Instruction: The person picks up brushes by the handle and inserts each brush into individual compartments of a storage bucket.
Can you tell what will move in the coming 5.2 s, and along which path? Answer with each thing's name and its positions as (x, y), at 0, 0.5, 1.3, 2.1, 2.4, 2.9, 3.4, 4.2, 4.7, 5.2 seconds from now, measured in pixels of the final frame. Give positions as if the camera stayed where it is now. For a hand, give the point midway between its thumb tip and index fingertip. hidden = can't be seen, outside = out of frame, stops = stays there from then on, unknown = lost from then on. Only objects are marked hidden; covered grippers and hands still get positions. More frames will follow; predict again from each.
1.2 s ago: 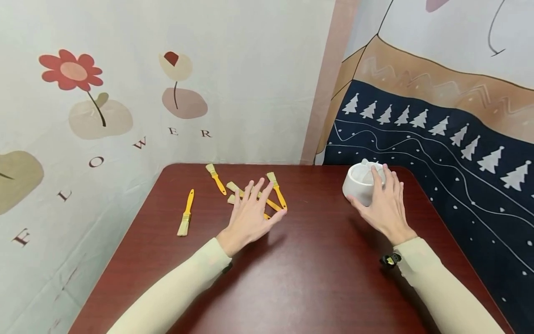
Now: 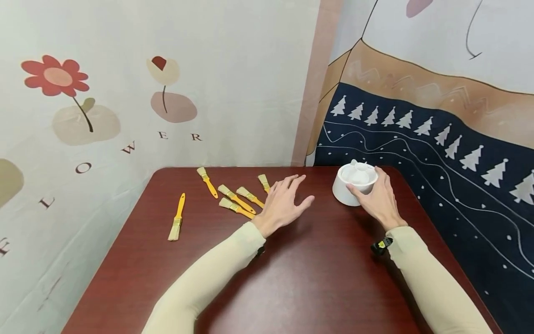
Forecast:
white round storage bucket: (354, 184) (353, 184) (346, 189) (333, 193) (328, 197) (319, 202) (310, 209) (305, 213) stops
left hand: (301, 187) (309, 182) (327, 182) (316, 191) (311, 196) (301, 203) (292, 211) (286, 217) (273, 191) (268, 188)
right hand: (356, 176) (356, 177) (348, 183) (335, 188) (329, 191) (319, 196) (312, 202) (305, 207) stops

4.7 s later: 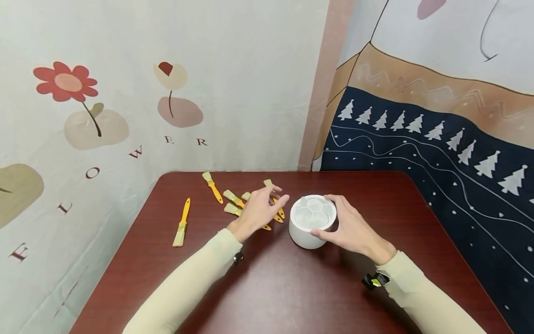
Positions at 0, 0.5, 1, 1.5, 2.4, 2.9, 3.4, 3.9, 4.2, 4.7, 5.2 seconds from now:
yellow-handled brush: (274, 199) (277, 196) (287, 192) (291, 191) (288, 182) (284, 177) (277, 178) (285, 190) (289, 197) (290, 199) (298, 193)
left hand: (279, 196) (273, 193) (280, 191) (283, 190) (279, 183) (276, 179) (272, 179) (279, 192) (283, 200) (283, 203) (281, 205)

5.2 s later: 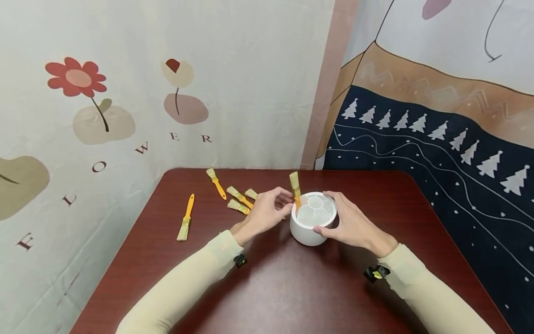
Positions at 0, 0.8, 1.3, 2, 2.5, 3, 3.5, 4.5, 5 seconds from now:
yellow-handled brush: (244, 210) (244, 210) (251, 209) (251, 211) (253, 212) (254, 211) (261, 212) (269, 215) (280, 222)
left hand: (285, 202) (247, 203) (236, 210) (237, 211) (236, 211) (236, 213) (241, 215) (248, 209) (254, 207)

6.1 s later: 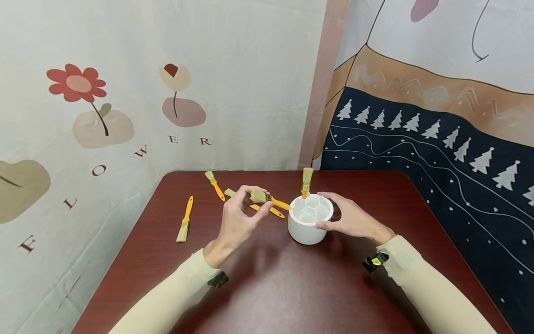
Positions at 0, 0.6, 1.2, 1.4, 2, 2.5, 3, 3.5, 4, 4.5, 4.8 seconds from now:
yellow-handled brush: (270, 199) (280, 200) (287, 198) (288, 199) (290, 200) (289, 197) (291, 188) stops
yellow-handled brush: (233, 195) (233, 195) (233, 195) (233, 195) (233, 195) (233, 195) (233, 195) (233, 195) (233, 195) (233, 195) (245, 195)
left hand: (262, 200) (274, 198) (282, 199) (283, 199) (285, 200) (282, 199) (278, 198) (266, 198) (249, 199) (239, 200) (235, 199)

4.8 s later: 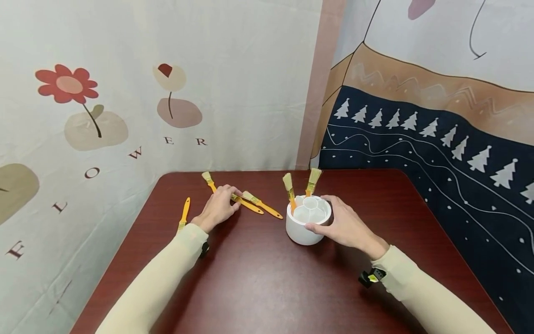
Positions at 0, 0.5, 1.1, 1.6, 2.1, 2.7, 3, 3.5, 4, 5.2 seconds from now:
left hand: (233, 200) (229, 200) (229, 201) (230, 203) (228, 205) (226, 206) (225, 207) (223, 207) (225, 207) (236, 200)

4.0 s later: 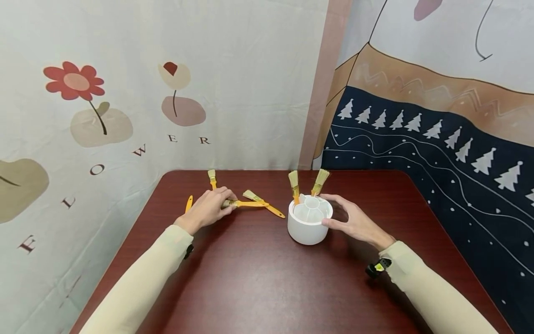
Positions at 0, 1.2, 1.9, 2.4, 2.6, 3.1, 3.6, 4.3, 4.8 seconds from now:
yellow-handled brush: (239, 203) (250, 196) (254, 193) (258, 195) (258, 193) (261, 192) (267, 194) (276, 198) (279, 200)
left hand: (227, 205) (239, 199) (244, 195) (250, 197) (252, 196) (253, 195) (260, 193) (268, 198) (271, 200)

